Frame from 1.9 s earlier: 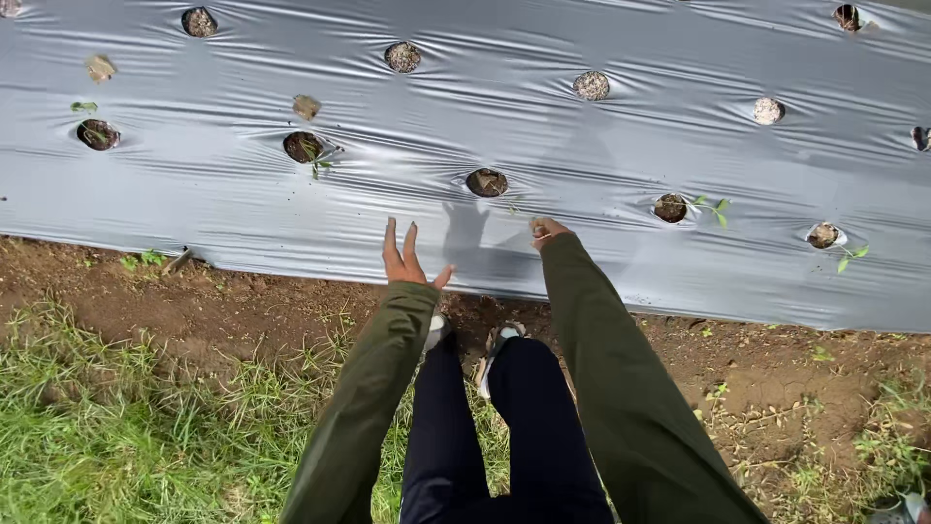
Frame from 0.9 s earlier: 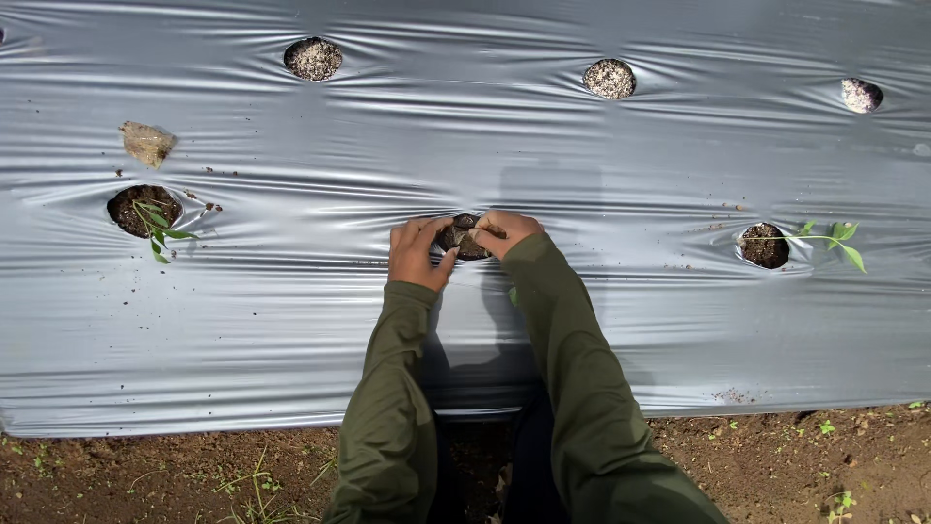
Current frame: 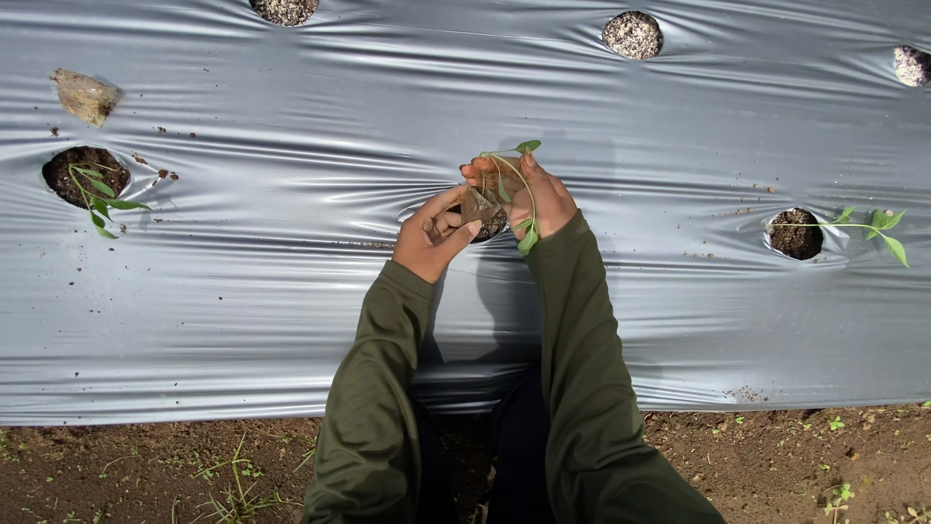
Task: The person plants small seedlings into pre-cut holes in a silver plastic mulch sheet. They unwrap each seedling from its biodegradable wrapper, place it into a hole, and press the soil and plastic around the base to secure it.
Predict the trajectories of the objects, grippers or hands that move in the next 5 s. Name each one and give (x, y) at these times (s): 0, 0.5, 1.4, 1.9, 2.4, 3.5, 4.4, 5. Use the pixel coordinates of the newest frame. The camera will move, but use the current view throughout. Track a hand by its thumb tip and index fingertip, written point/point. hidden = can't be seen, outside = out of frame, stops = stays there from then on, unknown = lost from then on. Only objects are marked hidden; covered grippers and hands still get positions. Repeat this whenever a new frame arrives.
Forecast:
small green seedling: (502, 164) (503, 153) (531, 160) (526, 154) (523, 171) (542, 202) (495, 236) (489, 234)
translucent soil-stained wrapper: (477, 208) (469, 206) (455, 207) (454, 197) (443, 199) (446, 200) (447, 190) (453, 111)
left hand: (477, 227)/(466, 189) (478, 227)/(462, 185) (447, 204)/(444, 183) (460, 215)/(426, 172) (412, 193)/(418, 191) (419, 185)/(419, 187) (425, 174)/(431, 171) (467, 213)/(467, 190)
right hand: (517, 157)/(486, 159) (485, 188)/(505, 164) (495, 177)/(490, 167) (478, 184)/(468, 164) (473, 183)/(457, 175) (511, 191)/(498, 178) (478, 206)/(478, 194) (465, 203)/(476, 193)

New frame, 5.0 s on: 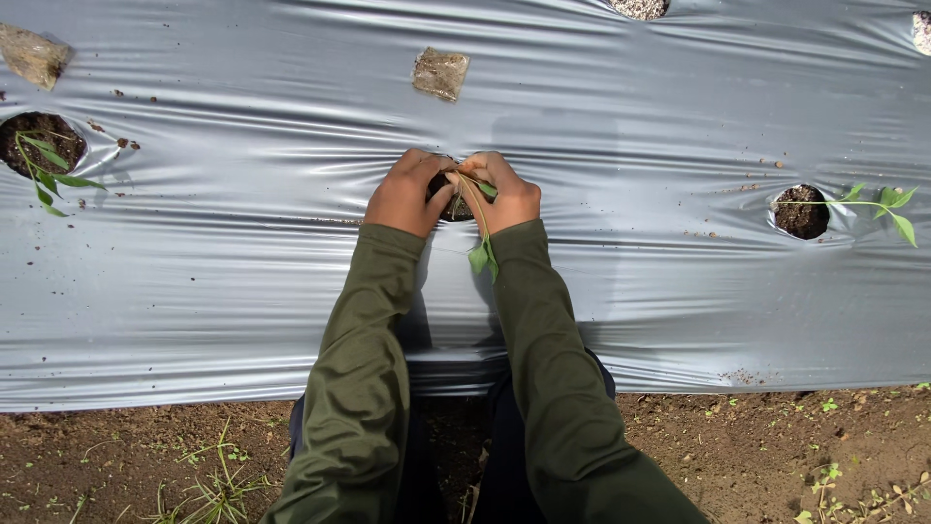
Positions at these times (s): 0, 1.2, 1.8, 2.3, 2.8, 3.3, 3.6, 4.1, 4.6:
small green seedling: (479, 211) (413, 145) (400, 171) (398, 174) (400, 174) (410, 161) (404, 149) (434, 165) (400, 169)
left hand: (453, 187)/(452, 162) (438, 166)/(430, 157) (441, 170)/(424, 148) (439, 173)/(419, 151) (443, 175)/(428, 149) (445, 177)/(434, 157) (445, 167)/(428, 160) (455, 179)/(445, 167) (443, 170)/(445, 159)
right hand: (450, 176)/(462, 165) (413, 236)/(439, 183) (426, 186)/(463, 166) (426, 212)/(453, 164) (433, 199)/(476, 172) (422, 221)/(460, 164) (406, 254)/(435, 190) (410, 232)/(442, 188) (408, 245)/(437, 221)

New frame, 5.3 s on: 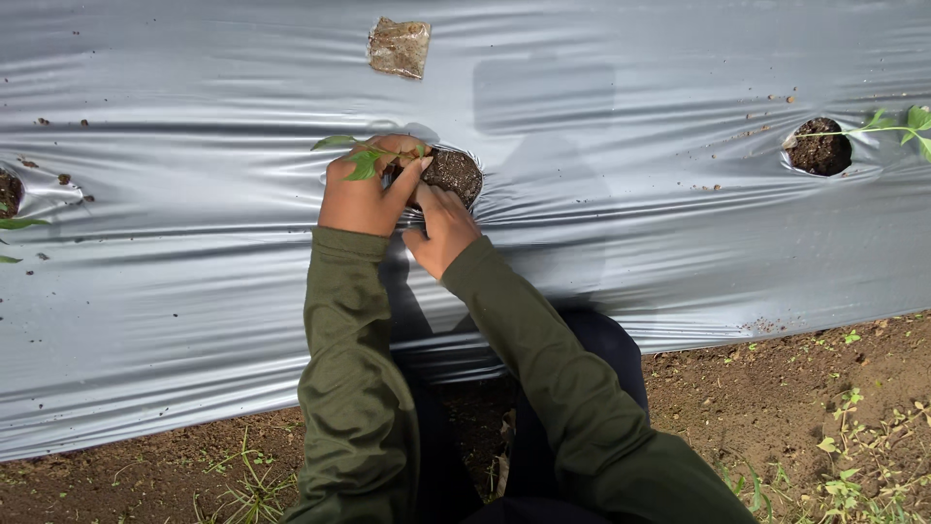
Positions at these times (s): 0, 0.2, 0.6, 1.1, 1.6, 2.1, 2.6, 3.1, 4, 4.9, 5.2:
small green seedling: (383, 153) (389, 148) (428, 129) (409, 170) (412, 213) (418, 231) (422, 169) (395, 142) (406, 151) (394, 186) (392, 196)
left hand: (430, 153)/(421, 146) (438, 153)/(424, 146) (443, 165)/(434, 151) (428, 182)/(419, 174) (423, 198)/(419, 155) (416, 203)/(410, 164) (408, 179)/(424, 168) (427, 160)/(421, 150) (428, 154)/(428, 152) (398, 187)/(415, 150) (362, 195)/(396, 146)
right hand: (413, 225)/(409, 189) (416, 228)/(413, 199) (392, 223)/(420, 179) (385, 231)/(426, 190) (396, 239)/(429, 200) (398, 240)/(421, 182) (403, 243)/(471, 250) (409, 252)/(453, 238) (395, 247)/(414, 170) (393, 244)/(416, 184) (402, 234)/(429, 171)

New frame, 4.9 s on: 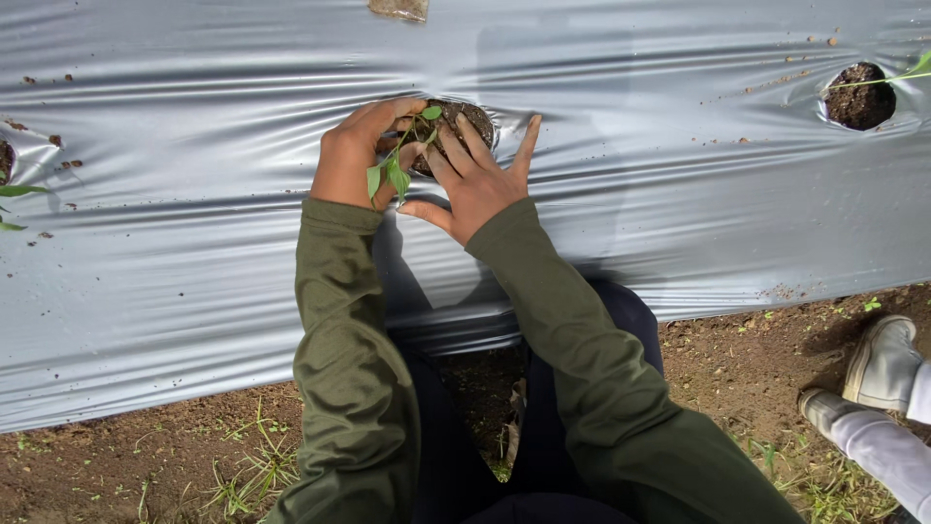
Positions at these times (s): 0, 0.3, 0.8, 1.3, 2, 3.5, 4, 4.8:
long-stemmed green seedling: (898, 79) (898, 79) (898, 79) (898, 79) outside outside outside outside
translucent soil-stained wrapper: hidden hidden hidden hidden (846, 97) (881, 73) (868, 76) (888, 39)
left hand: (407, 148)/(425, 106) (369, 158)/(405, 104) (327, 146)/(343, 138) (334, 6)/outside (681, 207)/(695, 180) outside (925, 119)/(912, 87) (930, 58)/(922, 44)
right hand: (403, 211)/(426, 147) (413, 199)/(439, 133) (464, 153)/(445, 136) (503, 148)/(494, 127) (898, 91)/outside outside outside outside

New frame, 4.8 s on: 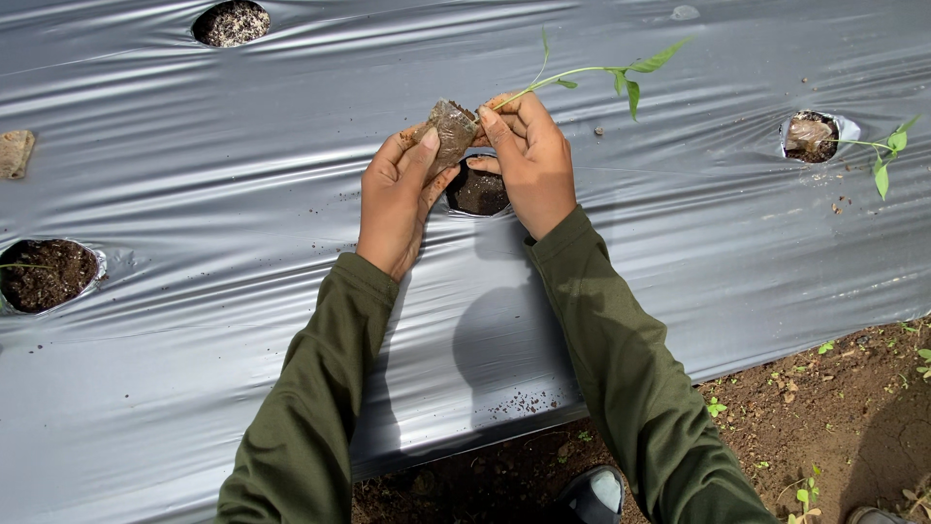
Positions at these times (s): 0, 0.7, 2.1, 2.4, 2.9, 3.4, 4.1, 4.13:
long-stemmed green seedling: (541, 83) (553, 83) (535, 103) (532, 107) (534, 124) (538, 131) (515, 137) (515, 139)
translucent soil-stained wrapper: (449, 134) (467, 142) (470, 144) (469, 144) (447, 144) (453, 148) (442, 169) (444, 171)
left hand: (431, 139)/(436, 130) (451, 152)/(433, 116) (434, 150)/(443, 147) (437, 147)/(446, 148) (409, 144)/(422, 152) (417, 148)/(425, 155) (425, 161)/(428, 166) (428, 162)/(430, 169)
right hand: (485, 115)/(485, 113) (501, 111)/(503, 124) (505, 116)/(509, 126) (506, 118)/(506, 127) (495, 132)/(494, 135) (506, 135)/(503, 138) (513, 133)/(511, 132) (512, 135)/(512, 135)

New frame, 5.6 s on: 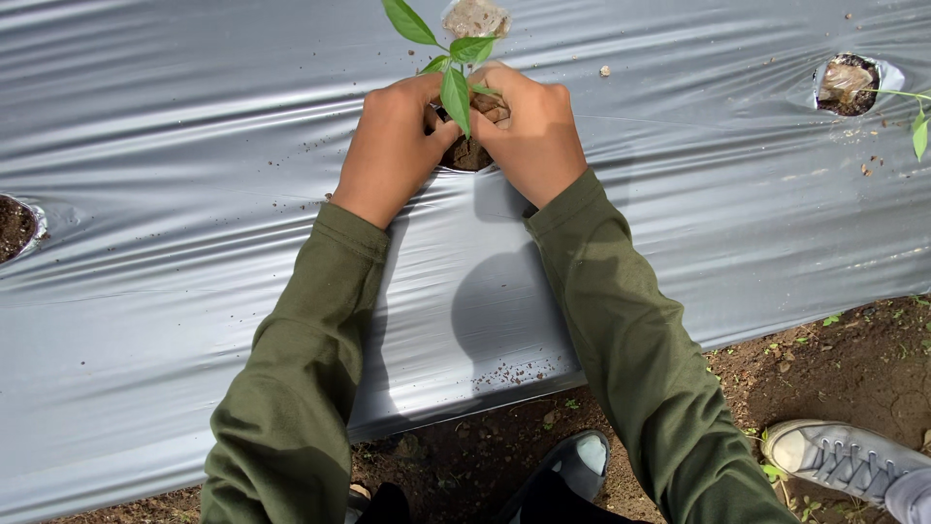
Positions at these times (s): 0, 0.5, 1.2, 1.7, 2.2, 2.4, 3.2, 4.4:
long-stemmed green seedling: (460, 73) (431, 65) (420, 83) (409, 79) (415, 82) (416, 85) (428, 82) (445, 80)
left hand: (443, 128)/(451, 123) (453, 111)/(453, 110) (432, 118)/(436, 109) (431, 117)/(415, 108) (425, 122)/(439, 108) (434, 119)/(440, 113) (442, 116)/(442, 102) (438, 114)/(419, 129)
right hand: (468, 110)/(464, 101) (436, 200)/(441, 139) (407, 183)/(461, 103) (411, 168)/(451, 123) (420, 213)/(447, 128) (434, 230)/(435, 152) (428, 221)/(450, 149) (405, 230)/(403, 184)

